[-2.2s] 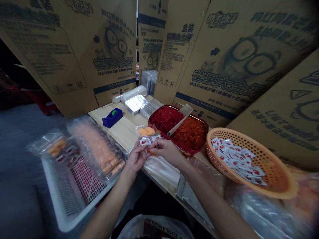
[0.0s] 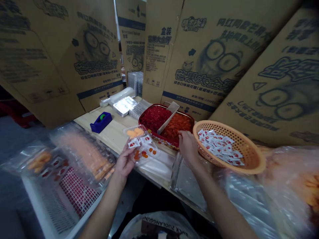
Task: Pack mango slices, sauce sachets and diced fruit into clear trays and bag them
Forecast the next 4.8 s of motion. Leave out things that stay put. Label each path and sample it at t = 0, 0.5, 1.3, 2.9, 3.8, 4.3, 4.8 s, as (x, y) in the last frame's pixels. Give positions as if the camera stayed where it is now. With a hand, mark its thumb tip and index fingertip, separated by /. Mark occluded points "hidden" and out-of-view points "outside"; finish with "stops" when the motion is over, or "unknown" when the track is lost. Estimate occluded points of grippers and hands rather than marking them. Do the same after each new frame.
clear compartment tray: (141, 143) (144, 148) (148, 153) (198, 172) (216, 156) (206, 135) (202, 135)
clear plastic tray lid: (190, 181) (188, 176) (187, 178) (201, 175) (223, 158) (220, 138) (221, 140)
clear plastic bag: (156, 164) (156, 164) (156, 164) (150, 157) (161, 148) (163, 169) (162, 172)
left hand: (135, 149)/(131, 137) (138, 153)/(135, 140) (141, 155)/(140, 144) (162, 150)/(160, 148) (166, 139)/(161, 147) (169, 166)/(163, 159) (166, 166)/(160, 162)
right hand: (181, 136)/(178, 133) (194, 157)/(192, 152) (188, 147)/(185, 153) (208, 165)/(206, 161) (231, 154)/(230, 149) (224, 137)/(221, 132) (217, 138)/(215, 131)

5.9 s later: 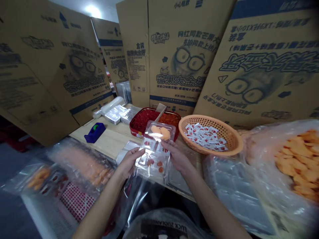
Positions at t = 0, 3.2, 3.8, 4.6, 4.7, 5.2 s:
clear compartment tray: (234, 193) (234, 193) (239, 193) (240, 193) stops
left hand: (145, 150)/(148, 151) (151, 167)/(151, 163) (224, 174)/(218, 170) (224, 173)/(218, 175) stops
right hand: (162, 143)/(160, 141) (228, 160)/(225, 161) (234, 159)/(230, 158) (234, 158)/(231, 159) (234, 158)/(231, 159) (229, 159)/(226, 155)

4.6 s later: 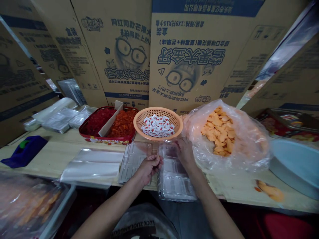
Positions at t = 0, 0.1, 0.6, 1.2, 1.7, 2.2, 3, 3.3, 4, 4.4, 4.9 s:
orange mango slice: hidden hidden hidden hidden hidden hidden hidden hidden hidden (197, 137) (175, 143)
left hand: (163, 158)/(161, 160) (163, 157)/(161, 160) (164, 157)/(161, 161) (164, 157)/(164, 158) (164, 157)/(164, 158) (166, 158)/(164, 158) (162, 159)/(163, 156) (173, 164)/(168, 155) (176, 159)/(169, 148) (179, 159)/(177, 148) (173, 157)/(171, 146)
right hand: (174, 141)/(173, 142) (174, 141)/(173, 142) (170, 143)/(169, 140) (173, 141)/(170, 139) (173, 141)/(170, 139) (174, 141)/(171, 139) (174, 140)/(172, 138) (188, 135)/(185, 133) (212, 133)/(211, 132) (204, 136)/(196, 134) (206, 130)/(200, 127)

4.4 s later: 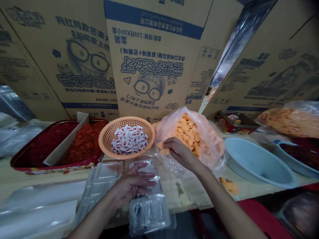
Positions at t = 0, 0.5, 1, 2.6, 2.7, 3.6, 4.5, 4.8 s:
clear compartment tray: (148, 196) (147, 197) (146, 194) (55, 201) (56, 199) (60, 190) (25, 218) (25, 215)
orange mango slice: (164, 151) (144, 160) (142, 162) (72, 171) (72, 170) (57, 167) (33, 180) (24, 186)
orange mango slice: hidden hidden hidden (60, 178) (60, 177) (47, 176) (21, 190) (12, 195)
white and red sauce sachet: hidden hidden hidden hidden hidden (55, 185) (20, 214) (13, 218)
white and red sauce sachet: hidden hidden hidden hidden hidden (63, 172) (26, 194) (31, 190)
left hand: (147, 182)/(147, 165) (141, 180)/(141, 163) (138, 182)/(138, 164) (47, 207)/(58, 183) (47, 206)/(58, 182) (48, 204)/(54, 179) (16, 230)/(28, 197) (2, 238)/(20, 198)
right hand: (171, 149)/(163, 148) (174, 140)/(169, 136) (193, 142)/(192, 141) unknown

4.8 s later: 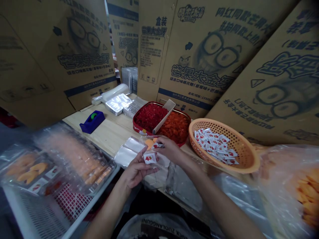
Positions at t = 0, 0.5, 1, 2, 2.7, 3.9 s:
clear compartment tray: (155, 161) (149, 157) (141, 150) (142, 149) (142, 149) (138, 148)
orange mango slice: (155, 141) (148, 140) (140, 136) (140, 136) (140, 136) (136, 135)
orange mango slice: (149, 143) (140, 142) (133, 138) (133, 138) (133, 138) (129, 137)
white and red sauce sachet: (150, 158) (140, 156) (133, 151) (134, 150) (134, 150) (131, 148)
white and red sauce sachet: (157, 146) (152, 152) (145, 146) (145, 145) (145, 145) (142, 143)
orange diced fruit pieces: hidden hidden hidden (153, 155) (152, 158) (144, 157)
left hand: (150, 167)/(149, 147) (140, 163)/(137, 145) (135, 157)/(131, 142) (135, 157)/(131, 141) (135, 157)/(131, 141) (132, 155)/(129, 140)
right hand: (155, 150)/(154, 148) (166, 138)/(166, 137) (174, 138)/(173, 137) (154, 151)/(154, 152) (149, 151)/(146, 151) (144, 157)/(140, 157)

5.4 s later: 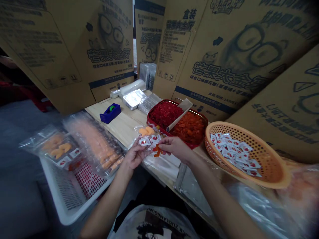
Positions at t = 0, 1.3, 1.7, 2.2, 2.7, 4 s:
clear compartment tray: (152, 142) (143, 144) (152, 149) (155, 153) (156, 155) (158, 153)
orange mango slice: (150, 131) (142, 131) (154, 135) (157, 139) (158, 142) (162, 142)
orange mango slice: (143, 131) (135, 132) (147, 137) (149, 140) (150, 142) (155, 141)
white and red sauce sachet: (144, 141) (135, 144) (145, 148) (147, 151) (148, 154) (152, 151)
white and red sauce sachet: (155, 139) (147, 140) (157, 145) (159, 150) (161, 152) (163, 152)
orange diced fruit pieces: (157, 152) (147, 154) (156, 162) (158, 166) (159, 169) (159, 165)
clear plastic tray lid: (195, 186) (195, 186) (195, 186) (198, 181) (197, 182) (205, 188)
left hand: (145, 148)/(142, 134) (136, 150)/(134, 135) (145, 154)/(145, 139) (147, 158)/(147, 143) (150, 160)/(149, 144) (152, 153)/(146, 141)
right hand: (159, 146)/(158, 147) (187, 149)/(184, 144) (201, 159)/(199, 154) (201, 158)/(197, 155) (200, 158)/(197, 155) (191, 137)/(189, 145)

